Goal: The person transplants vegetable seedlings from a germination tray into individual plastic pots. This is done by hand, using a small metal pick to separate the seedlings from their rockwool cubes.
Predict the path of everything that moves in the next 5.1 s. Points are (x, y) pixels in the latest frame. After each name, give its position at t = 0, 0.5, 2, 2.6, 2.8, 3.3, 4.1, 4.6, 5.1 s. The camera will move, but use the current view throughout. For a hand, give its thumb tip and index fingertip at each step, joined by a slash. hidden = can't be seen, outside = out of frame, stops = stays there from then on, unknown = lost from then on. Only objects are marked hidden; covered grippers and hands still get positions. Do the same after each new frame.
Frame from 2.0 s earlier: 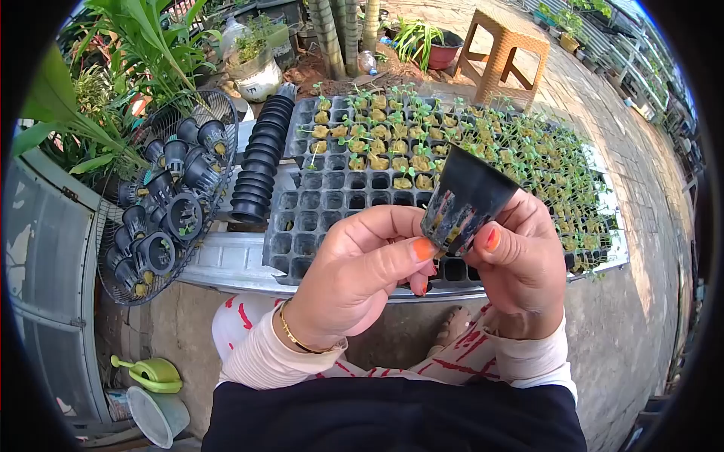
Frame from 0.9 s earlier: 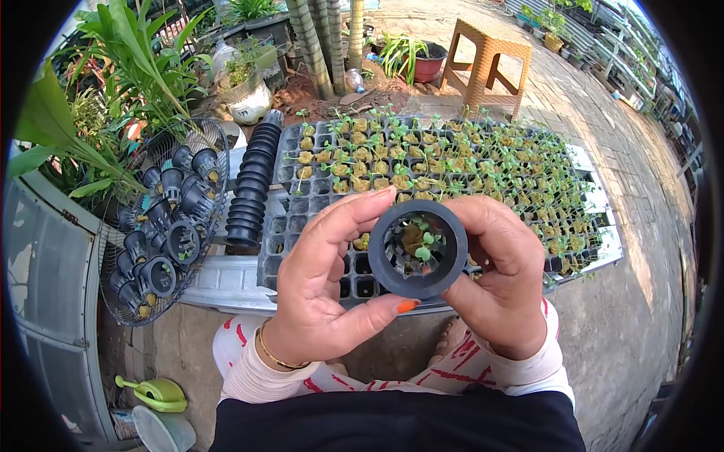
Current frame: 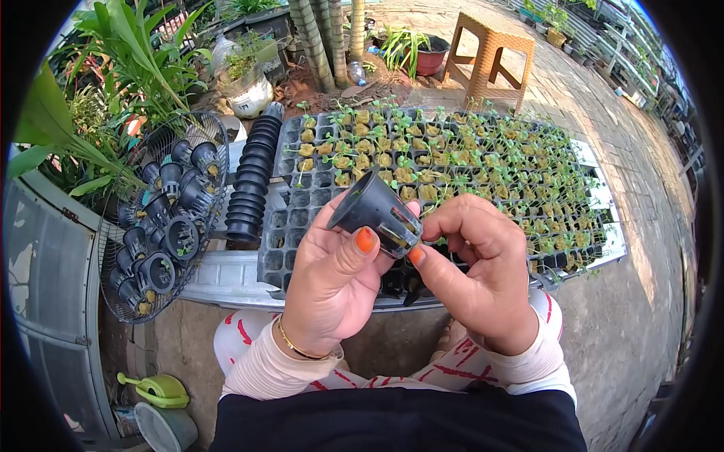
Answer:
black net pot with seedling: (377, 215) (364, 224) (442, 220) (435, 227) (409, 190) (193, 135) (195, 158) stops
black slotted net pot: hidden hidden hidden hidden hidden hidden hidden (279, 110) (286, 91)
left hand: (360, 234)/(370, 183) (395, 279)/(342, 173) (409, 264)/(393, 195) (406, 267)/(394, 192) (375, 272)/(351, 172) (225, 178)/(200, 152) (249, 188)/(239, 157) (257, 192)/(251, 170) (253, 190)/(250, 172)
right hand: (422, 254)/(430, 240) (449, 276)/(456, 232) (466, 231)/(465, 180) (465, 230)/(458, 183) (457, 167)/(450, 128) (156, 134)/(189, 128) (263, 99)/(269, 79) (264, 105)/(270, 111) (281, 73)/(276, 79)

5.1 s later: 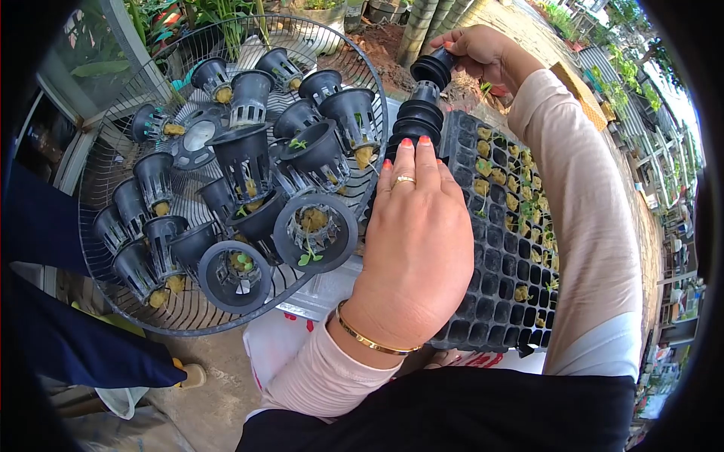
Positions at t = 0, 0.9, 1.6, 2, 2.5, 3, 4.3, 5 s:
black slotted net pot: (436, 64) (507, 285) (410, 308) (587, 393) (572, 338) (508, 318) (513, 315) (495, 303)
black slotted net pot: (430, 76) (455, 322) (356, 307) (376, 310) stops
thin metal pick: hidden (601, 240) (624, 359) (622, 394) (648, 354) (638, 326) (599, 322) (601, 319)
left hand: (445, 198)/(431, 163) (490, 359)/(487, 235) (370, 321)/(339, 266) (463, 404)/(400, 352) (587, 370)/(584, 264) (508, 343)/(524, 274) (505, 344)/(534, 281) (490, 341)/(511, 271)
right hand: (444, 44)/(429, 44) (519, 298)/(531, 235) (436, 310)/(414, 283) (587, 411)/(615, 350) (658, 357)/(637, 338) (652, 335)/(637, 322) (606, 320)/(606, 320) (608, 317)/(608, 318)

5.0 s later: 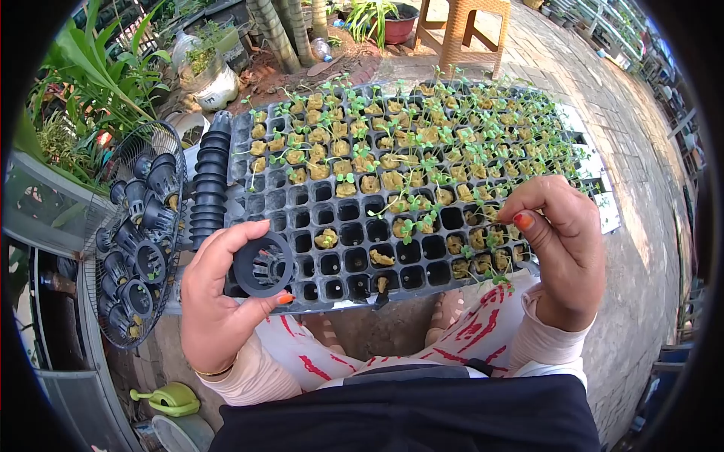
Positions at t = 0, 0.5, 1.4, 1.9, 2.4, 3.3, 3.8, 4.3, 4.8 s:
seedling in rockwool cube: (455, 243) (455, 243) (455, 243) (459, 245) (445, 230) (422, 271) (408, 255) (402, 258) (398, 261)
thin metal pick: (498, 224) (487, 222) (471, 220) (476, 218) (570, 176) hidden hidden hidden hidden
left hand: (289, 302)/(261, 230) (343, 365)/(278, 323) (444, 276)/(448, 244) (447, 262)/(458, 238) (432, 250)/(440, 232) (371, 309)/(394, 264) (290, 333)/(242, 300) (331, 370)/(298, 330) (286, 286)/(260, 262)
right hand: (513, 214)/(512, 216) (495, 235)/(489, 232) (480, 218)/(487, 219) (486, 206)/(493, 209) (580, 173)/(554, 166) (426, 336)/(456, 260) (409, 274)/(416, 250) (398, 290)/(401, 229) (392, 297)/(395, 249)

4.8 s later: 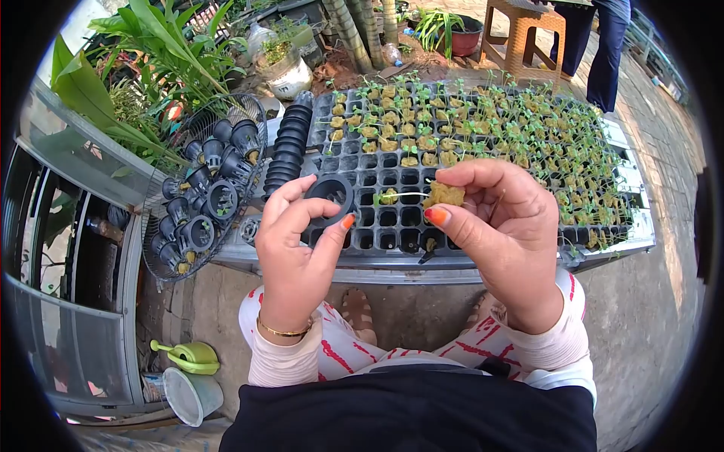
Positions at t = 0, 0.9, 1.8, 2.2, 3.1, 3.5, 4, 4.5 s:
black slotted net pot: (329, 201) (338, 187) (356, 195) (362, 196) (362, 196) (363, 194) (370, 198) (368, 199)
seedling in rockwool cube: (445, 195) (415, 199) (416, 204) (413, 202) (409, 201) (408, 204) (412, 205) (414, 202)
left hand: (347, 226)/(330, 201) (300, 190)/(322, 169) (321, 198)/(338, 176) (328, 202)/(342, 175) (330, 200)/(341, 171) (333, 201)/(339, 171) (353, 207)/(334, 171) (344, 215)/(321, 166)
right hand: (437, 217)/(443, 177) (436, 224)/(427, 190) (415, 219)/(418, 193) (411, 219)/(416, 192) (413, 222)/(413, 192) (419, 216)/(411, 194) (422, 211)/(421, 204) (428, 220)/(428, 193)

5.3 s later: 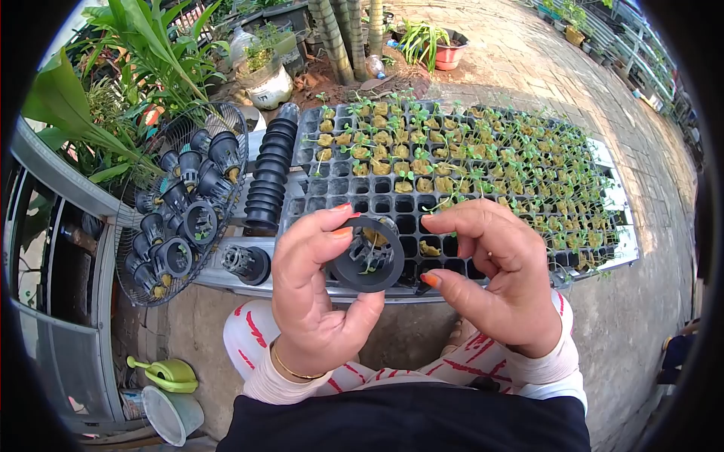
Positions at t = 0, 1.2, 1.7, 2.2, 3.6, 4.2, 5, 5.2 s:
black slotted net pot: (365, 253) (506, 200) (434, 258) (397, 274) (138, 219) hidden hidden hidden
seedling in rockwool cube: (372, 237) (478, 218) (417, 263) (389, 279) hidden hidden hidden hidden
thin metal pick: hidden hidden hidden hidden hidden hidden (600, 194) (585, 194)
left hand: (381, 283)/(332, 232) (310, 260)/(314, 241) (405, 302)/(393, 228) (388, 293)/(378, 236) (145, 220)/(138, 230) (172, 165)/(155, 133) (414, 272)/(422, 225) (422, 276)/(429, 230)
right hand: (439, 281)/(435, 226) (512, 224)/(527, 163) (445, 297)/(459, 207) (389, 341)/(414, 230) (121, 200)/(140, 182) (456, 51)/(441, 57) (635, 197)/(607, 182) (614, 195)/(593, 187)

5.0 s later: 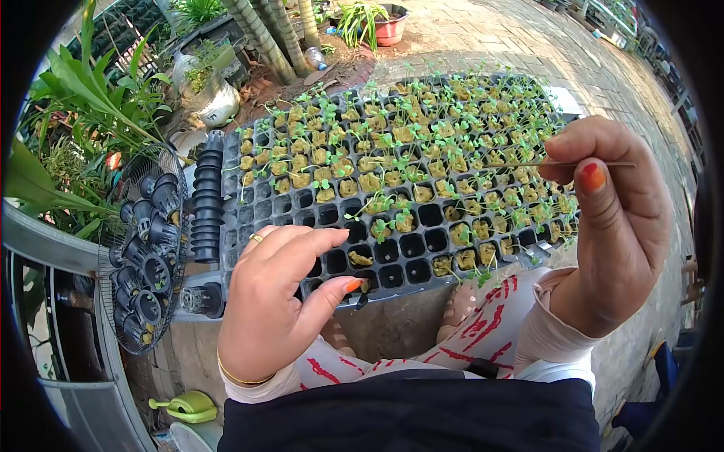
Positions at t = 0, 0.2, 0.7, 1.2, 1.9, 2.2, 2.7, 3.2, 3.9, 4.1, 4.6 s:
thin metal pick: (549, 164) (522, 170) (468, 187) (416, 190) (405, 183) (452, 183) (473, 227) (487, 230) hidden hidden hidden
left hand: (342, 286)/(337, 236) (349, 290)/(342, 243) (345, 245)/(351, 202) (354, 231)/(372, 180) (353, 216)/(367, 164) (354, 218)/(366, 168) (429, 295)/(442, 261) (423, 281)/(436, 263) (449, 281)/(453, 248) stops
right hand: (605, 162)/(560, 143) (568, 167)/(537, 155) (498, 188)/(490, 178) (451, 207)/(436, 190) (444, 203)/(426, 186) (490, 193)/(476, 178) (510, 242)/(495, 219) (518, 231)/(503, 211) (503, 235)/(490, 225) (490, 233)/(478, 224) (487, 225)/(471, 211)

